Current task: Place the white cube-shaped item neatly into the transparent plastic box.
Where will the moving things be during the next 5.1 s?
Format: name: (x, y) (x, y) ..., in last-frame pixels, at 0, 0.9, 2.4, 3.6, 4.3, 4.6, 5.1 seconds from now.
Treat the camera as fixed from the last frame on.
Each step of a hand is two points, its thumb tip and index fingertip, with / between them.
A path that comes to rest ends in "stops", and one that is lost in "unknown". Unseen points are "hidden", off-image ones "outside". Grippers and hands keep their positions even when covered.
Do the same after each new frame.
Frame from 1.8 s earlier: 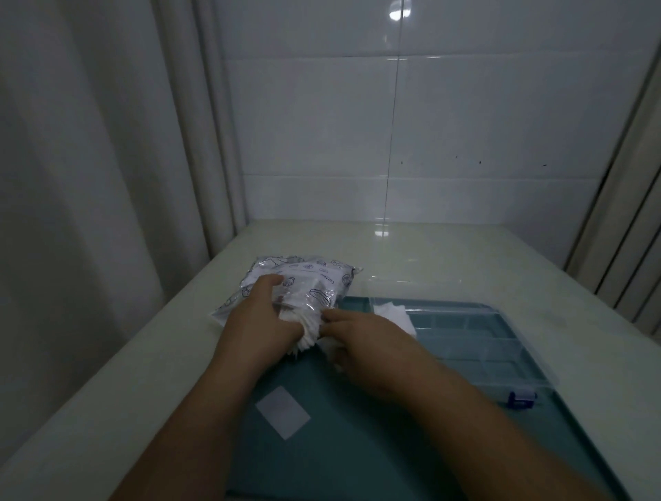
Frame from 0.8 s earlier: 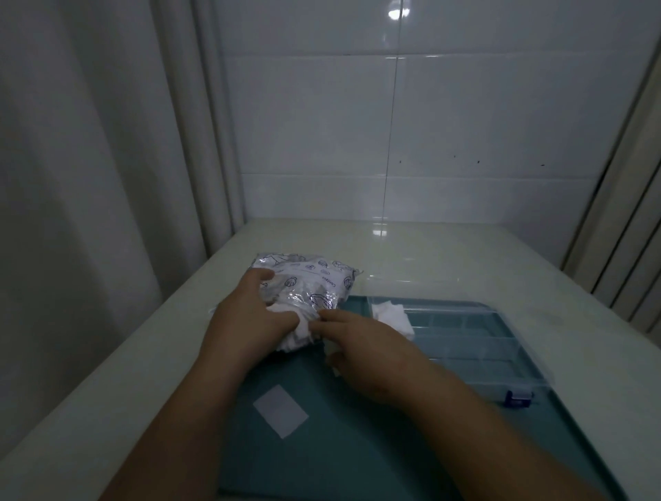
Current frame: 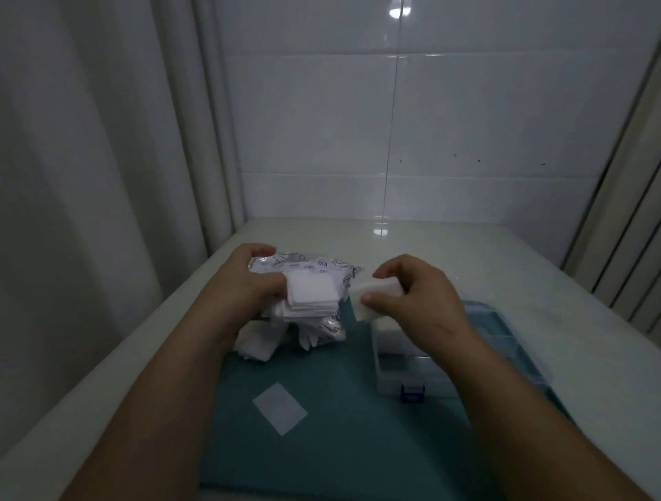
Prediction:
stack of white square pads: (310, 293) (356, 296) (391, 322) (383, 316) (389, 277) (414, 283) (423, 298)
thin bunch of white pads: (372, 297) (366, 303) (394, 325) (385, 319) (393, 277) (418, 282) (425, 297)
left hand: (286, 287)/(283, 251) (341, 294)/(337, 247) (364, 292)/(367, 274) (362, 283)/(370, 294) (384, 273)/(356, 244) (404, 267)/(384, 268) (410, 283)/(407, 279)
right hand: (361, 292)/(374, 274) (368, 316)/(367, 282) (388, 356)/(384, 304) (373, 340)/(387, 323) (404, 273)/(409, 266) (415, 281)/(423, 279) (427, 285)/(440, 282)

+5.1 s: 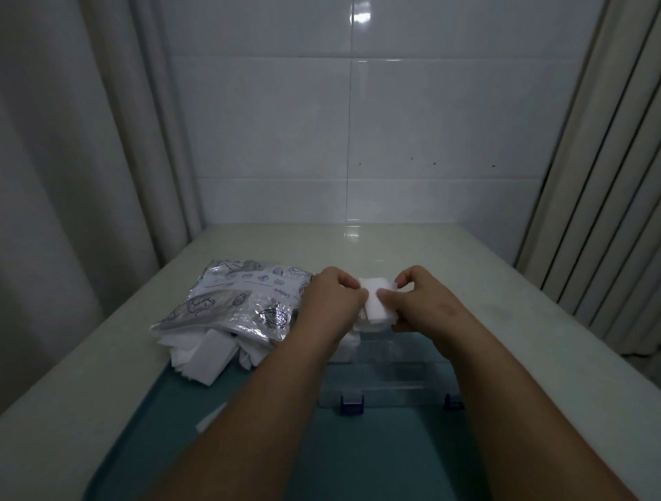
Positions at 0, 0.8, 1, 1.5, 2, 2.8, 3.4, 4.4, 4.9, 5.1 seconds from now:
stack of white square pads: (376, 303) (372, 328) (371, 332) (374, 333) (374, 337) (369, 337) (368, 336) (367, 335) (353, 341) (353, 341)
thin bunch of white pads: (378, 302) (374, 328) (374, 332) hidden hidden hidden hidden hidden hidden hidden
left hand: (362, 288)/(360, 285) (364, 308)/(358, 310) (363, 314)/(358, 308) (373, 322)/(366, 307) (370, 327)/(360, 321) (368, 327)/(354, 316) (362, 327)/(353, 317) (362, 320)/(349, 317) (321, 296)/(323, 282) (290, 301)/(293, 288)
right hand: (380, 289)/(393, 285) (372, 313)/(385, 302) (370, 316)/(385, 305) (378, 324)/(377, 320) (368, 334)/(374, 325) (374, 331)/(373, 328) (367, 332)/(372, 325) (374, 319)/(369, 313) (367, 298)/(357, 293) (353, 302)/(344, 290)

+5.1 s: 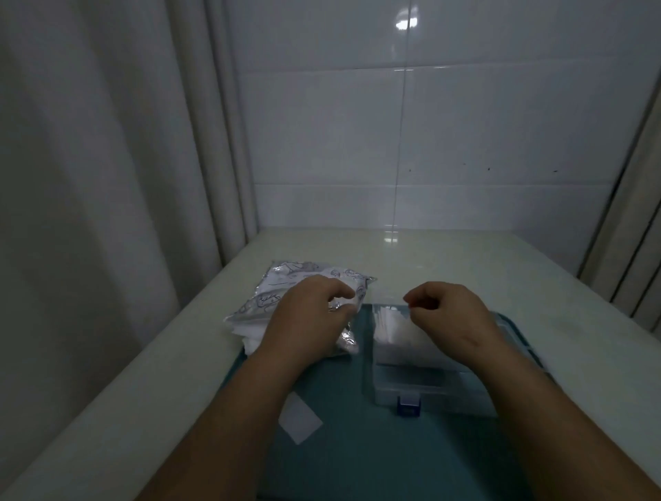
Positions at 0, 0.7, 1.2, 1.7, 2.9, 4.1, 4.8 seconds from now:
single white square pad: (299, 418) (299, 418) (282, 421) (296, 377) (394, 284) (395, 271) (386, 286)
small stack of white square pads: hidden (278, 345) (278, 339) (277, 335) (336, 297) (349, 284) (353, 290)
left hand: (354, 301)/(355, 289) (249, 330)/(268, 317) (287, 355)/(272, 318) (278, 341)/(274, 334) (327, 299)/(338, 281) (358, 295)/(345, 270) (364, 297)/(352, 262)
right hand: (413, 306)/(402, 293) (317, 353)/(311, 345) (290, 420)/(287, 383) (317, 379)/(316, 369) (394, 296)/(389, 293) (397, 285)/(396, 268) (386, 300)/(391, 291)

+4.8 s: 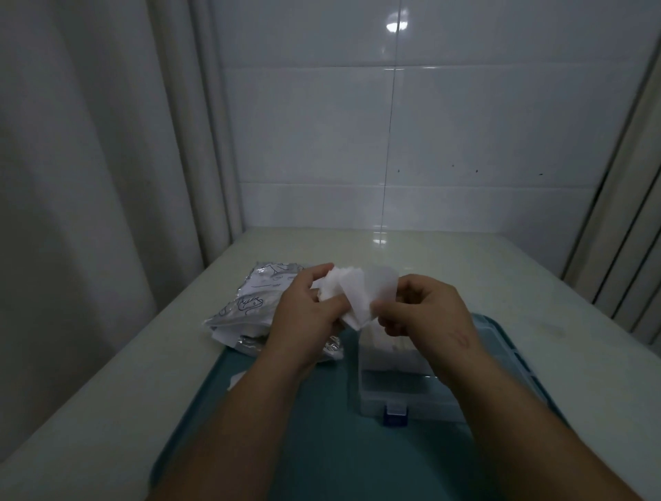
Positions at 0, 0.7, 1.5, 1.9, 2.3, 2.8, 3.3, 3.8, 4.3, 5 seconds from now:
single white square pad: (372, 289) (376, 296) (362, 298) (370, 315) (377, 343) (375, 337) (378, 318) (371, 323) (368, 326) (378, 303)
small stack of white square pads: (339, 292) (354, 298) (358, 299) (368, 315) (376, 343) (374, 337) (377, 319) (370, 324) (367, 327) (377, 304)
stack of white square pads: (237, 380) (237, 380) (237, 380) (237, 380) (237, 380) (237, 380) (237, 380) (275, 395) (273, 393) (320, 301)
left hand: (350, 300)/(338, 264) (347, 298)/(347, 271) (357, 318)/(344, 269) (341, 301)/(351, 273) (366, 303)/(375, 302) (356, 302)/(372, 308) (339, 298)/(340, 298) (293, 406)/(276, 371) (276, 377)/(283, 349) (308, 282)/(334, 285)
right hand: (372, 304)/(378, 294) (377, 305)/(381, 302) (371, 301)/(388, 283) (376, 326)/(380, 305) (371, 355)/(371, 330) (369, 356)/(373, 320) (385, 330)/(382, 310) (380, 333)/(373, 315) (378, 336)/(370, 320) (380, 313)/(383, 298)

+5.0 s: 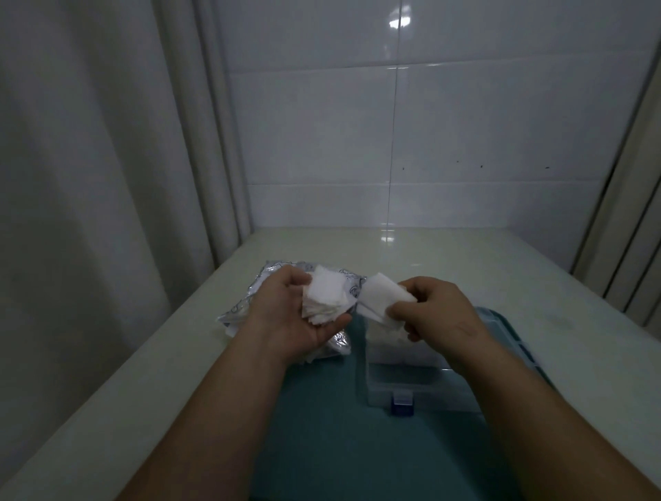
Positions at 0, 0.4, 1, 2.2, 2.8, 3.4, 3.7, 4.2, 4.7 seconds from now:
single white square pad: (384, 299) (398, 276) (377, 286) hidden hidden hidden hidden hidden hidden
small stack of white square pads: (383, 300) (397, 277) (376, 287) (446, 329) (448, 336) (445, 341) (443, 342) (442, 343) (449, 344)
stack of white square pads: (326, 294) (344, 294) (352, 297) (383, 312) (387, 324) (387, 325) (386, 325) (385, 325) (378, 315)
left hand: (316, 279)/(341, 281) (338, 291)/(338, 268) (366, 298)/(343, 271) (369, 305)/(356, 279) (376, 315)/(364, 289) (375, 316)/(363, 290) (375, 314)/(362, 289) (373, 313)/(360, 289) (363, 305)/(350, 283)
right hand: (386, 307)/(388, 294) (401, 288)/(403, 278) (388, 295)/(382, 286) (456, 315)/(449, 306) (436, 327)/(456, 306) (453, 332)/(468, 330) (445, 337)/(453, 332) (446, 333)/(456, 327) (430, 306)/(423, 302)

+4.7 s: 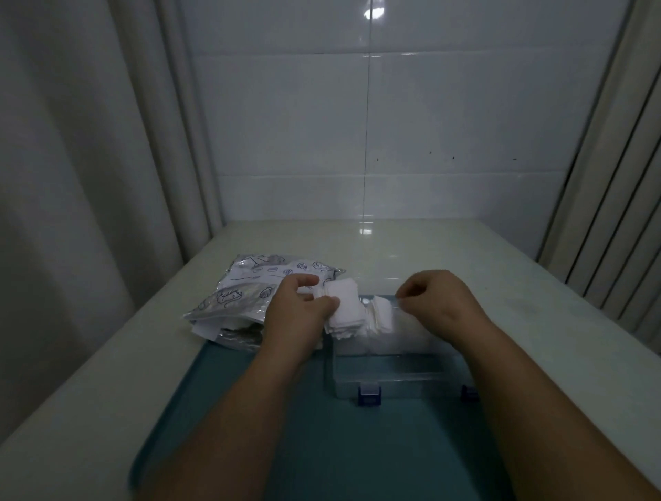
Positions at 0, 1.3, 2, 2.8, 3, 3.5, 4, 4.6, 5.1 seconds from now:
stack of white square pads: (345, 307) (342, 316) (345, 320) (389, 282) (412, 279) (452, 306) (447, 318) (446, 330) (446, 331)
left hand: (336, 297)/(322, 276) (323, 277)/(330, 276) (317, 290)/(325, 284) (380, 292)/(368, 265) (400, 288)/(387, 271) (442, 304)/(439, 295) (435, 322)/(427, 308) (435, 329)/(422, 318) (427, 326)/(417, 315)
right hand: (403, 296)/(396, 292) (352, 324)/(349, 297) (342, 337)/(346, 299) (399, 268)/(416, 257) (422, 277)/(428, 276) (465, 287)/(460, 288) (461, 313)/(466, 309) (451, 327)/(467, 312) (455, 328)/(465, 315)

